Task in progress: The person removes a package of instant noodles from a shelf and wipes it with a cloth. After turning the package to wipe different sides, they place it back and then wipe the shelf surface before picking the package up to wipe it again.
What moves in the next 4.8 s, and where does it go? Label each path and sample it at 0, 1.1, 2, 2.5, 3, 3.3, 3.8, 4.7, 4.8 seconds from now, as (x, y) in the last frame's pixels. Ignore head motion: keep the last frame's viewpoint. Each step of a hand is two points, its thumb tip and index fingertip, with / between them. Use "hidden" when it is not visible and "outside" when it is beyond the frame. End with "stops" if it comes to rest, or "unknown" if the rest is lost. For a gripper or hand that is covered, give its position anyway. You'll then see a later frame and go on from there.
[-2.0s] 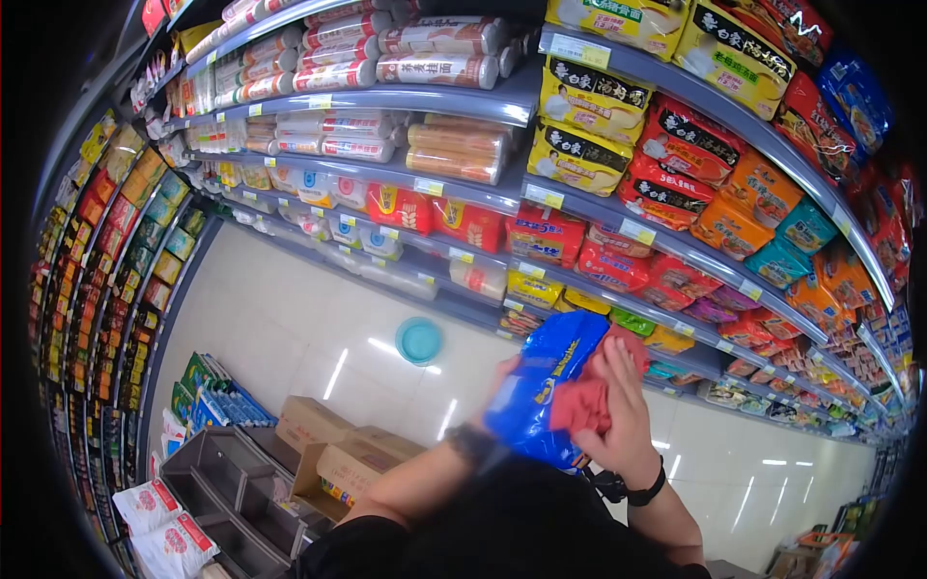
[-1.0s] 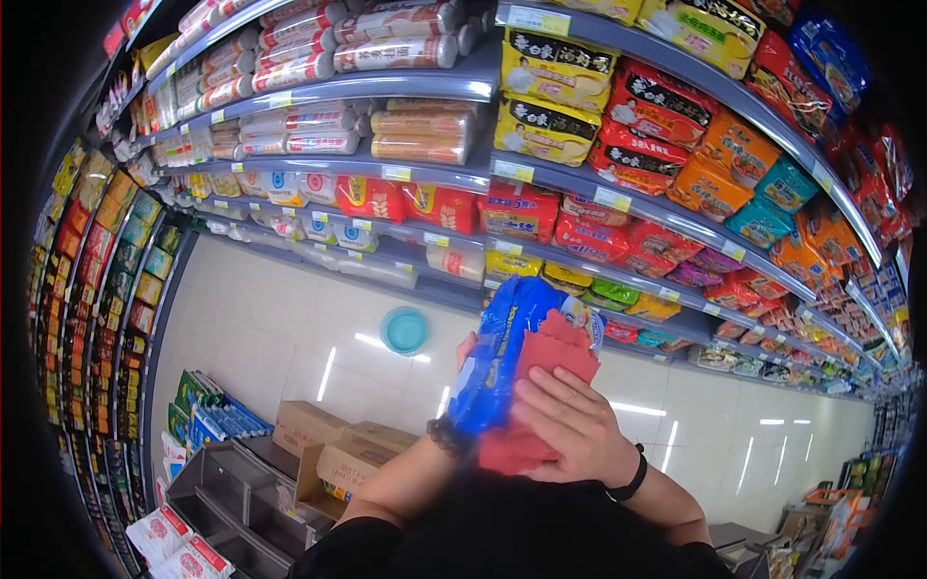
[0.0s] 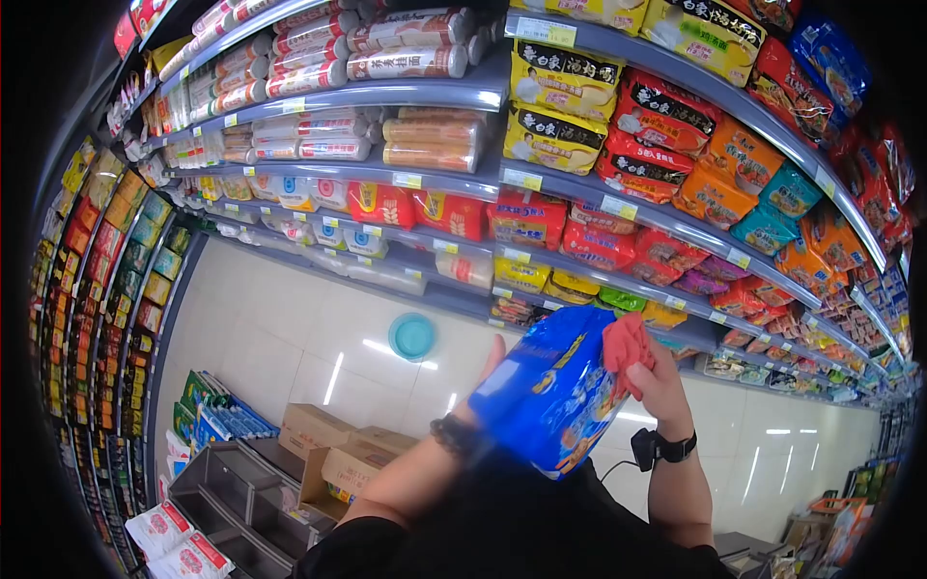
blue instant noodle multipack: (553, 391) (581, 378) (580, 372) (574, 376) (551, 346) (556, 351) (550, 367) (559, 391) (554, 386)
red cleaning cloth: (627, 352) (683, 360) (665, 357) (656, 370) (617, 389) (644, 363) (618, 367) (648, 384) (639, 389)
left hand: (500, 330)/(567, 346) (516, 336)/(562, 333) (497, 325)/(534, 315) (517, 342)/(518, 328) (492, 322)/(550, 322) (508, 345)/(547, 339) (503, 354)/(540, 344) (509, 372)/(555, 349) (504, 363)/(554, 347)
right hand: (627, 369)/(620, 325) (677, 364)/(665, 335) (662, 351)/(647, 336) (650, 354)/(634, 339) (628, 387)/(617, 348) (680, 350)/(656, 323) (629, 390)/(616, 337) (624, 406)/(625, 380) (614, 421)/(617, 400)

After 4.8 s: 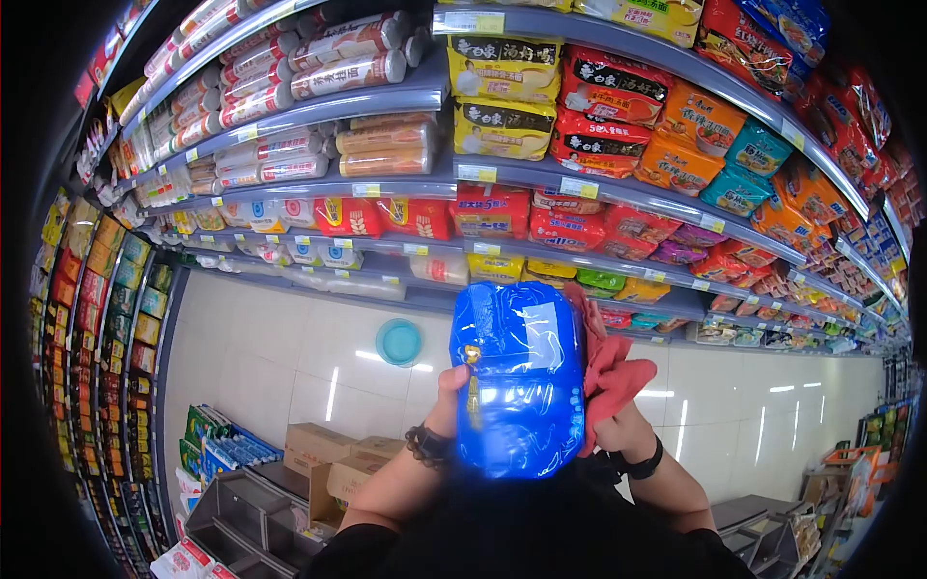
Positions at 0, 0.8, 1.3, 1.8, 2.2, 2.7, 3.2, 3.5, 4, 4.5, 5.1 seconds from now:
blue instant noodle multipack: (519, 379) (542, 342) (561, 355) (559, 354) (559, 319) (566, 293) (599, 304) (579, 338) (594, 388) (592, 353) (567, 298)
red cleaning cloth: (608, 373) (620, 348) (641, 350) (634, 414) (636, 395) (638, 386) (667, 336) (630, 318) (643, 328) (643, 337) (644, 348)
left hand: (463, 362)/(519, 339) (507, 360)/(478, 297) (544, 431)/(509, 314) (535, 429)/(485, 314) (572, 393)/(546, 329) (591, 360)/(532, 298) (594, 371)/(536, 301) (579, 389)/(566, 311) (560, 445)/(565, 332) (552, 435)/(522, 288) (570, 402)/(491, 282)
right hand: (586, 409)/(585, 387) (619, 352)/(603, 339) (644, 330)/(615, 305) (627, 330)/(574, 335) (656, 323)/(606, 301) (663, 340)/(624, 313) (658, 343)/(650, 302) (612, 365)/(607, 316) (641, 339)/(612, 321) (649, 366)/(610, 331) (627, 361)/(639, 320)

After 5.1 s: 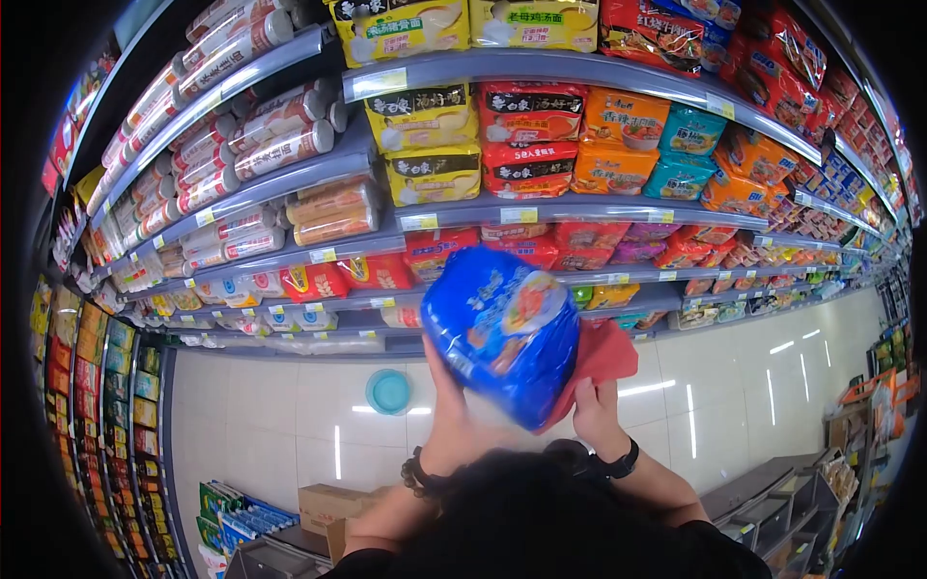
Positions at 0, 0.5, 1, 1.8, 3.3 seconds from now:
blue instant noodle multipack: (501, 333) (538, 392) (556, 391) (448, 344) (661, 242)
red cleaning cloth: (598, 360) (620, 353) (604, 358) (583, 366) (729, 76)
left hand: (525, 428)/(429, 332) (525, 480)/(470, 365) (533, 444)/(461, 370) (384, 401)/(431, 343) (638, 239)/(638, 239)
right hand: (582, 376)/(588, 334) (617, 353)/(574, 306) (606, 369)/(561, 362) (632, 340)/(586, 316) (741, 77)/(732, 56)

